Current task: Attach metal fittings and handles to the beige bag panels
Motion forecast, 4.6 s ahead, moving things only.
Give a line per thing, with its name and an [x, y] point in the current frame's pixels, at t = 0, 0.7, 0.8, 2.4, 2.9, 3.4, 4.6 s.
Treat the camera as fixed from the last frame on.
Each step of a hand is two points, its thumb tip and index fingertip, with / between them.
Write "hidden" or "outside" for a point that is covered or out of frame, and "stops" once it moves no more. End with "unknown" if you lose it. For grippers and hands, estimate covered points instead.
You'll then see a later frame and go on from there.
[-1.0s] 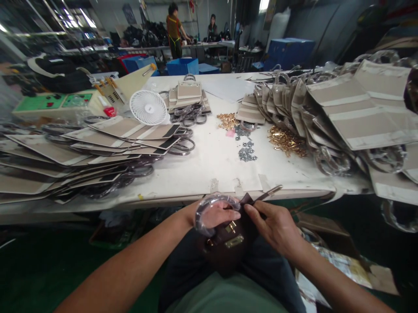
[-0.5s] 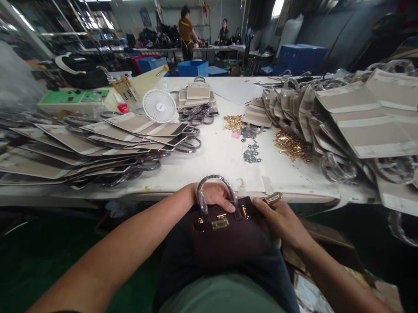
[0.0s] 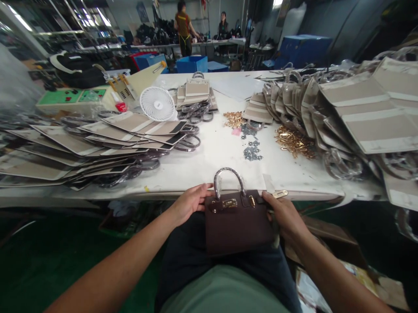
burgundy and beige bag panel with handles: [238, 224] [236, 221] [234, 219] [256, 205] [253, 207] [264, 202] [255, 202]
metal hand tool: hidden [268, 189] hidden hidden [229, 168] [228, 181] [215, 180]
left hand: [212, 187]/[215, 186] [211, 202]/[204, 181] [205, 199]/[200, 181] [212, 209]/[227, 214] [221, 207]/[230, 213] [220, 197]/[226, 198] [219, 194]/[222, 195]
right hand: [262, 192]/[265, 210] [266, 189]/[271, 211] [269, 191]/[273, 210] [226, 174]/[226, 171] [223, 153]/[225, 160] [237, 164]/[237, 179] [203, 173]/[216, 187]

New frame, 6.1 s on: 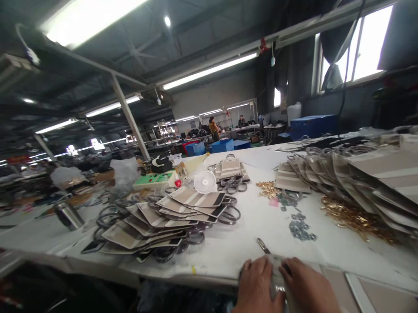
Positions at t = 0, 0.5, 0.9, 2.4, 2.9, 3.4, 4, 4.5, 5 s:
burgundy and beige bag panel with handles: [343, 291] outside outside [283, 291] [296, 299] [312, 307] [357, 311] [340, 306] [334, 303]
metal hand tool: [282, 258] [281, 256] [280, 255] hidden hidden [281, 256] [287, 242] [267, 229] [261, 232]
left hand: [281, 296]/[271, 260] [277, 281]/[271, 257] stops
right hand: [281, 265]/[280, 270] [280, 262]/[278, 266] [280, 256]/[280, 258] unknown

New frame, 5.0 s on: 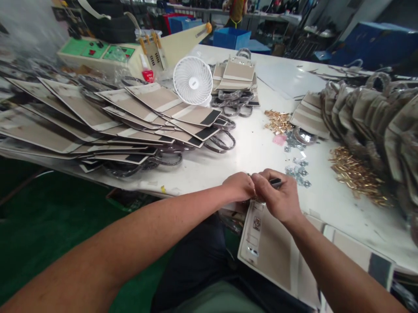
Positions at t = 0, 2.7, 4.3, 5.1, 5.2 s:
burgundy and beige bag panel with handles: [313, 256] hidden [234, 68] stops
beige bag panel with handles: [173, 104] [173, 104] [170, 114] [154, 103] [124, 90]
metal hand tool: [272, 184] hidden [210, 134] [195, 112] [200, 120]
left hand: [260, 198]/[255, 196] [196, 179]/[196, 188] [196, 180]/[196, 189] [186, 172]/[187, 185] [170, 164]/[185, 178]

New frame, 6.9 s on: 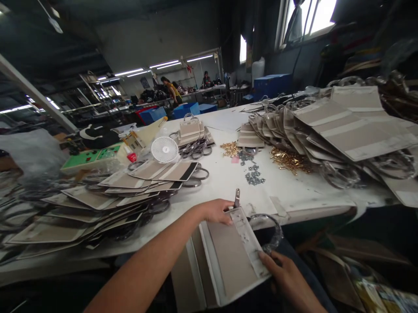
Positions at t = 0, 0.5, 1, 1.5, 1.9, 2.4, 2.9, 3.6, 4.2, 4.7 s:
beige bag panel with handles: [212, 265] [213, 245] [210, 242] [207, 243] stops
metal hand tool: [277, 260] [270, 223] [253, 213] [260, 198] [265, 187] [271, 176] [268, 177] [280, 192] [252, 216] [253, 219]
square metal backing plate: hidden hidden hidden hidden hidden hidden hidden [257, 187] [244, 227] [245, 227]
left hand: [233, 228]/[243, 215] [238, 217]/[235, 200] [234, 217]/[237, 207] [236, 219]/[236, 205] [235, 220]/[236, 206] [237, 221]/[234, 207] stops
right hand: [260, 251]/[259, 267] [259, 217]/[254, 211] [248, 214]/[243, 206] [247, 214]/[241, 205] [246, 211]/[240, 204] [264, 180]/[266, 181] [263, 181]/[264, 180] [259, 185]/[260, 185] [248, 223]/[246, 227] [250, 223]/[247, 223]

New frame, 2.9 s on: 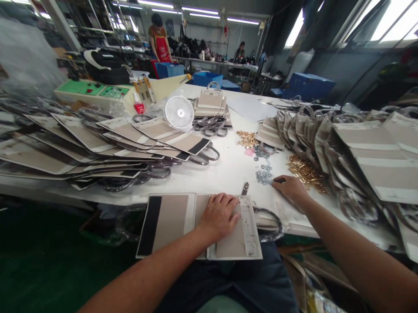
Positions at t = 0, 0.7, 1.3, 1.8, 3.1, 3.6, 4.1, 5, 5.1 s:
metal hand tool: [281, 181] [292, 201] [255, 214] [255, 216] hidden hidden [259, 169] stops
square metal backing plate: hidden [270, 187] [245, 222] [246, 222] hidden hidden [245, 222] stops
right hand: [274, 183]/[274, 182] [271, 186]/[271, 186] [250, 220]/[245, 221] [251, 220]/[246, 219] unknown

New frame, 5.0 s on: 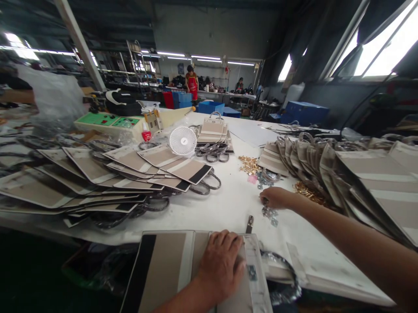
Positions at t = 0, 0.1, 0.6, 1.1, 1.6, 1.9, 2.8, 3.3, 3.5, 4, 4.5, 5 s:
beige bag panel with handles: [199, 272] [199, 272] [198, 273] [199, 277] [199, 280] [199, 279] [202, 276] [205, 279] [205, 284] [205, 284] [205, 284] [206, 291]
metal hand tool: [265, 201] [266, 201] [265, 200] [269, 211] [257, 236] [257, 237] [268, 235] [262, 235] [265, 237] [262, 235] [256, 240] [258, 242]
small silver washer: hidden hidden hidden [258, 215] [248, 242] [249, 240] [253, 246] stops
left hand: [245, 265]/[246, 241] [245, 264]/[246, 241] [246, 264]/[246, 241] [246, 266]/[244, 243] [246, 267]/[244, 244] [248, 253]/[247, 244] [248, 245]/[248, 246] [248, 239]/[241, 239] [252, 240]/[239, 245] [250, 239]/[241, 241] stops
right hand: [269, 203]/[264, 204] [269, 203]/[264, 204] [267, 204]/[265, 205] [260, 217]/[259, 220] [250, 242]/[248, 244] [251, 242]/[250, 242] [284, 210]/[287, 227] [250, 219]/[260, 241] [256, 216]/[264, 239] [258, 213]/[267, 235] [254, 225]/[264, 249] [260, 219]/[269, 241]

